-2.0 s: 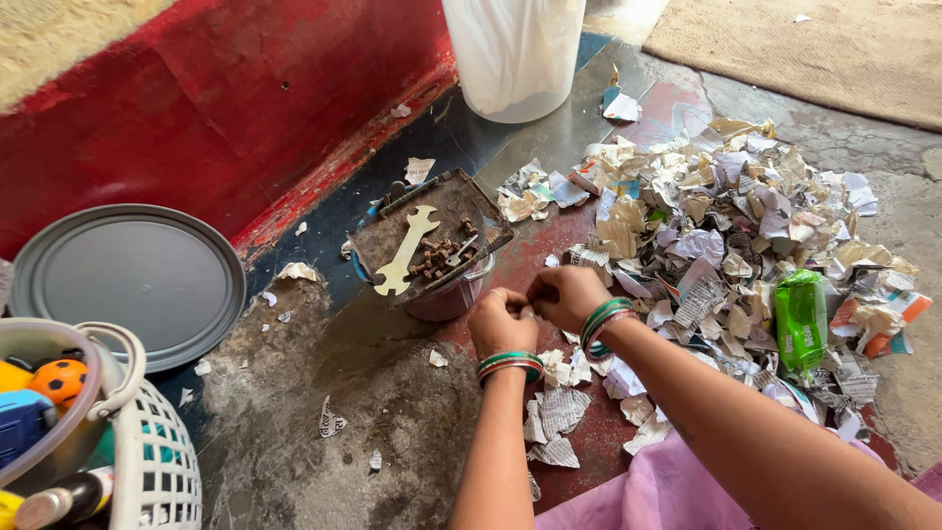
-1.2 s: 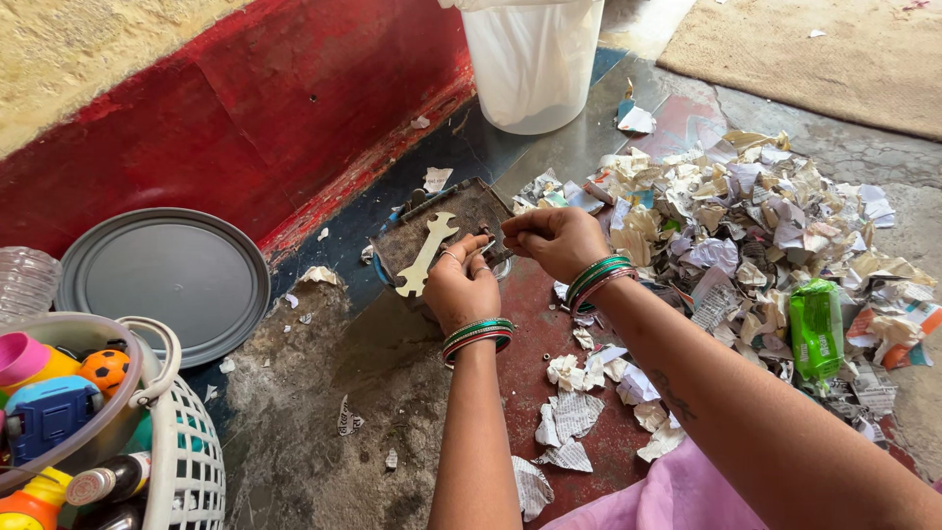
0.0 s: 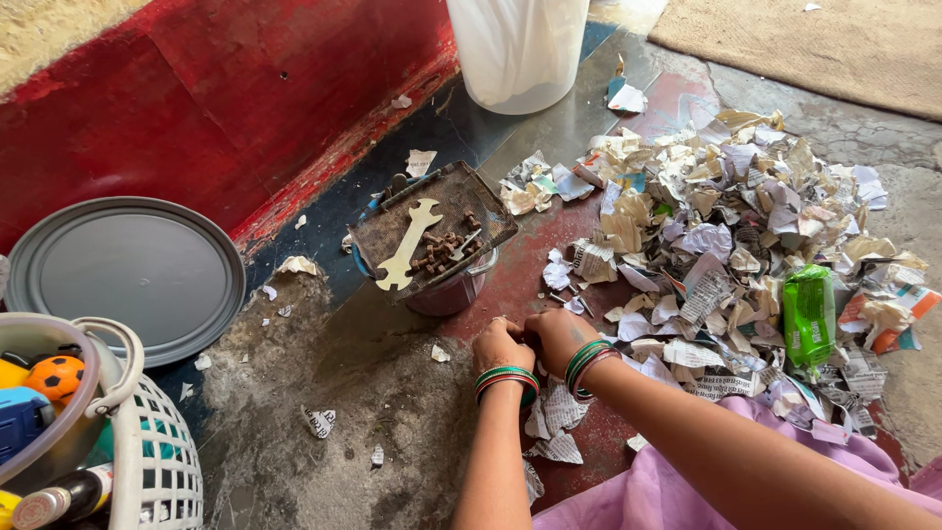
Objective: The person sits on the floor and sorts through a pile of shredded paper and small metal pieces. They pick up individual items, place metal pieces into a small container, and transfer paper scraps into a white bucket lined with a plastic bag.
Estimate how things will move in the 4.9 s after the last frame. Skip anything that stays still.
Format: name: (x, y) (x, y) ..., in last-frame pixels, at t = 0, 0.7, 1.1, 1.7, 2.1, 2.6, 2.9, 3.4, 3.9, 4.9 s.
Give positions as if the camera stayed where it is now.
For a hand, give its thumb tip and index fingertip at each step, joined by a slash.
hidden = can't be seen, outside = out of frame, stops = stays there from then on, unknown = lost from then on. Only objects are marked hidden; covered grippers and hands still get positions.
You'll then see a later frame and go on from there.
left hand: (526, 345)/(518, 336) (522, 289)/(516, 274) (486, 252)/(479, 236) (483, 234)/(477, 222) (556, 270)/(548, 256) (564, 353)/(559, 343) (554, 350)/(562, 304) (554, 314)/(552, 294) (503, 251)/(501, 246) (474, 235)/(468, 216)
right hand: (537, 347)/(531, 338) (526, 280)/(526, 275) (495, 242)/(491, 235) (500, 228)/(492, 222) (552, 266)/(550, 257) (587, 328)/(571, 328) (576, 299)/(565, 285) (585, 302)/(580, 292) (519, 262)/(514, 249) (491, 238)/(478, 223)

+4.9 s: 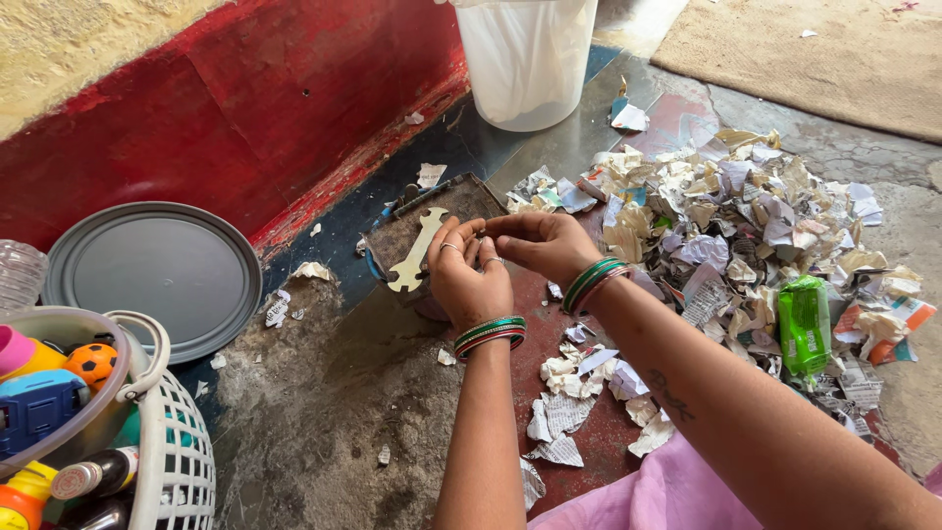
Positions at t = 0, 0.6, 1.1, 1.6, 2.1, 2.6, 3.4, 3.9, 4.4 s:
left hand: (486, 237)/(481, 220) (552, 279)/(557, 273) (552, 326)/(555, 311) (548, 292)/(543, 287) (462, 245)/(454, 240) (466, 260)/(459, 241) (544, 300)/(546, 284) (543, 304)/(546, 289) (553, 322)/(556, 303)
right hand: (501, 242)/(489, 227) (560, 272)/(559, 268) (574, 310)/(570, 304) (556, 292)/(557, 285) (512, 241)/(503, 228) (515, 259)/(485, 257) (583, 302)/(571, 289) (576, 288)/(563, 277) (574, 314)/(574, 302)

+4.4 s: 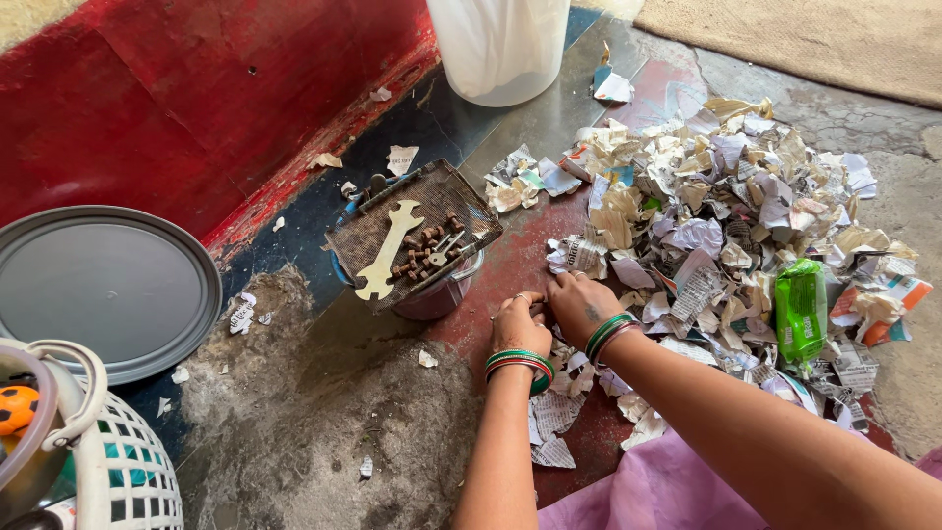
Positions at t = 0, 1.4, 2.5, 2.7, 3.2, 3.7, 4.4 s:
left hand: (538, 319)/(541, 298) (454, 250)/(455, 237) (548, 284)/(540, 275) (511, 240)/(507, 243) (411, 275)/(399, 258) (515, 270)/(510, 257) (546, 348)/(539, 333)
right hand: (559, 309)/(559, 296) (488, 224)/(481, 221) (546, 289)/(551, 283) (525, 254)/(521, 243) (473, 265)/(463, 259) (526, 260)/(519, 253) (556, 320)/(556, 319)

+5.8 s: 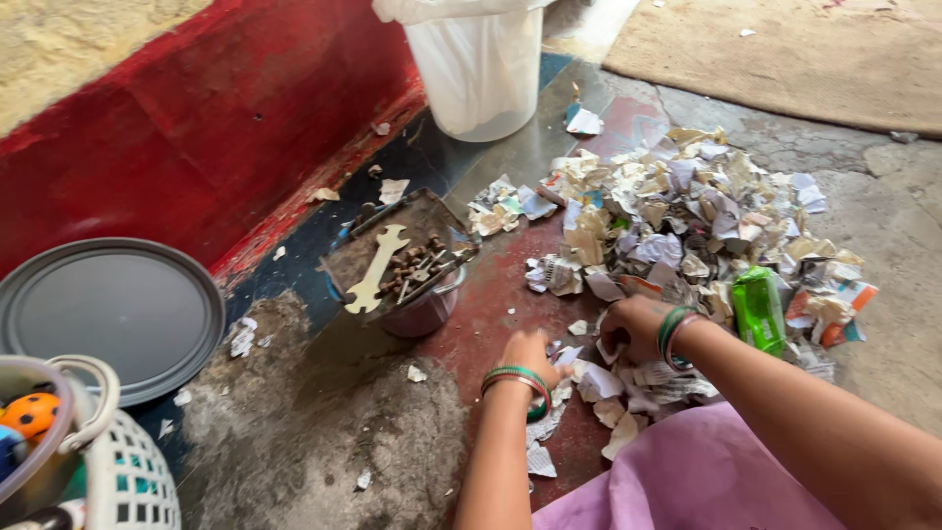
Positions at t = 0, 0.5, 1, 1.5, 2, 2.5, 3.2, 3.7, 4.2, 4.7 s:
small container topped with rusty tray, wrench and bolts: (397, 261) (397, 261) (397, 261) (397, 261) (397, 261) (397, 261) (397, 261) (397, 261) (397, 266) (324, 311)
left hand: (570, 368)/(551, 342) (514, 304)/(504, 285) (532, 296)/(527, 283) (517, 308)/(514, 299) (530, 302)/(523, 289) (484, 265)/(483, 261) (404, 275)/(407, 270) (355, 288)/(315, 306) (356, 294)/(355, 301) (260, 343)/(274, 356)
right hand: (627, 355)/(605, 345) (560, 297)/(525, 277) (609, 275)/(600, 267) (565, 291)/(541, 278) (535, 304)/(532, 293) (496, 272)/(491, 243) (448, 260)/(436, 249) (462, 229)/(464, 228) (461, 225)/(456, 238) (382, 265)/(376, 281)

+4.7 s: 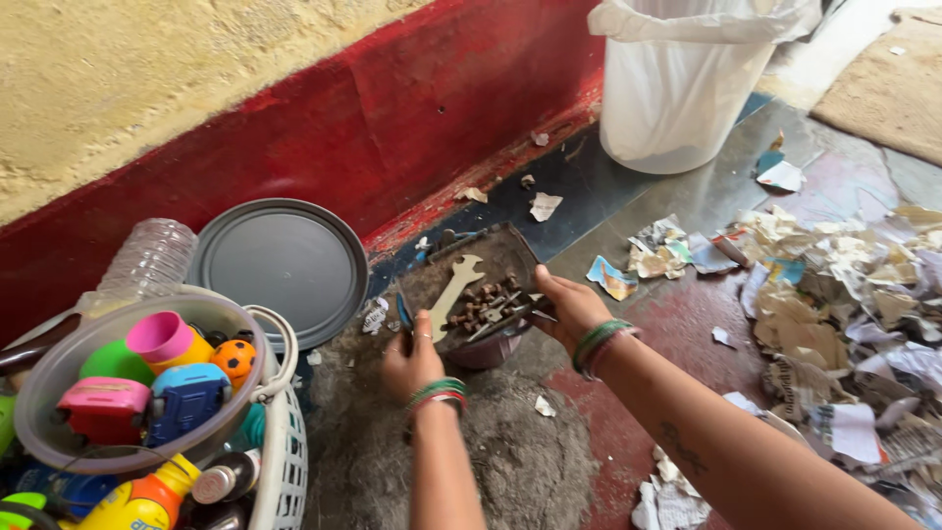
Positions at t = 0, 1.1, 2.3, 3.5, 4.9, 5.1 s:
small container topped with rusty tray, wrench and bolts: (474, 296) (470, 264) stops
white printed paper scrap: (545, 206) (545, 206) (545, 206) (543, 191) (671, 259) (671, 259)
left hand: (412, 310)/(414, 324) (421, 364)/(420, 369) (467, 374)/(460, 365) (539, 222)/(485, 229) (567, 203)/(546, 191) (567, 189)/(544, 173)
right hand: (541, 266)/(525, 278) (516, 404)/(497, 384) (515, 404)/(491, 385) (535, 197)/(533, 165) (569, 204)/(561, 162) (541, 166)/(538, 132)

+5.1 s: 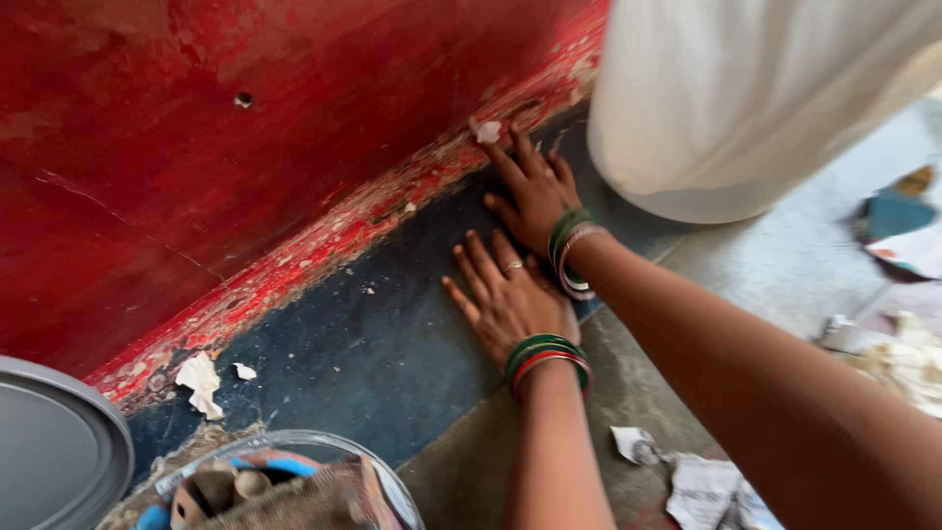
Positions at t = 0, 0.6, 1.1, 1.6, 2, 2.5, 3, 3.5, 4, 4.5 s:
white bucket lined with plastic bag: (736, 81) (736, 81) (736, 81) (736, 81) (742, 8) (716, 356) (641, 409) stops
small pinkish paper scrap: (487, 132) (616, 280) hidden hidden hidden hidden hidden hidden hidden hidden
white and teal paper scrap: (905, 236) (905, 236) (799, 278) (818, 417) hidden hidden hidden hidden hidden hidden
left hand: (528, 260)/(490, 228) (602, 342)/(575, 299) (822, 493)/(721, 421) (779, 484)/(725, 478) (709, 436)/(647, 375) outside/(662, 477) outside outside outside outside
right hand: (492, 201)/(492, 142) (611, 338)/(583, 289) (743, 317)/(750, 261) (853, 385)/(814, 337) (788, 122)/(799, 94) outside outside outside outside outside

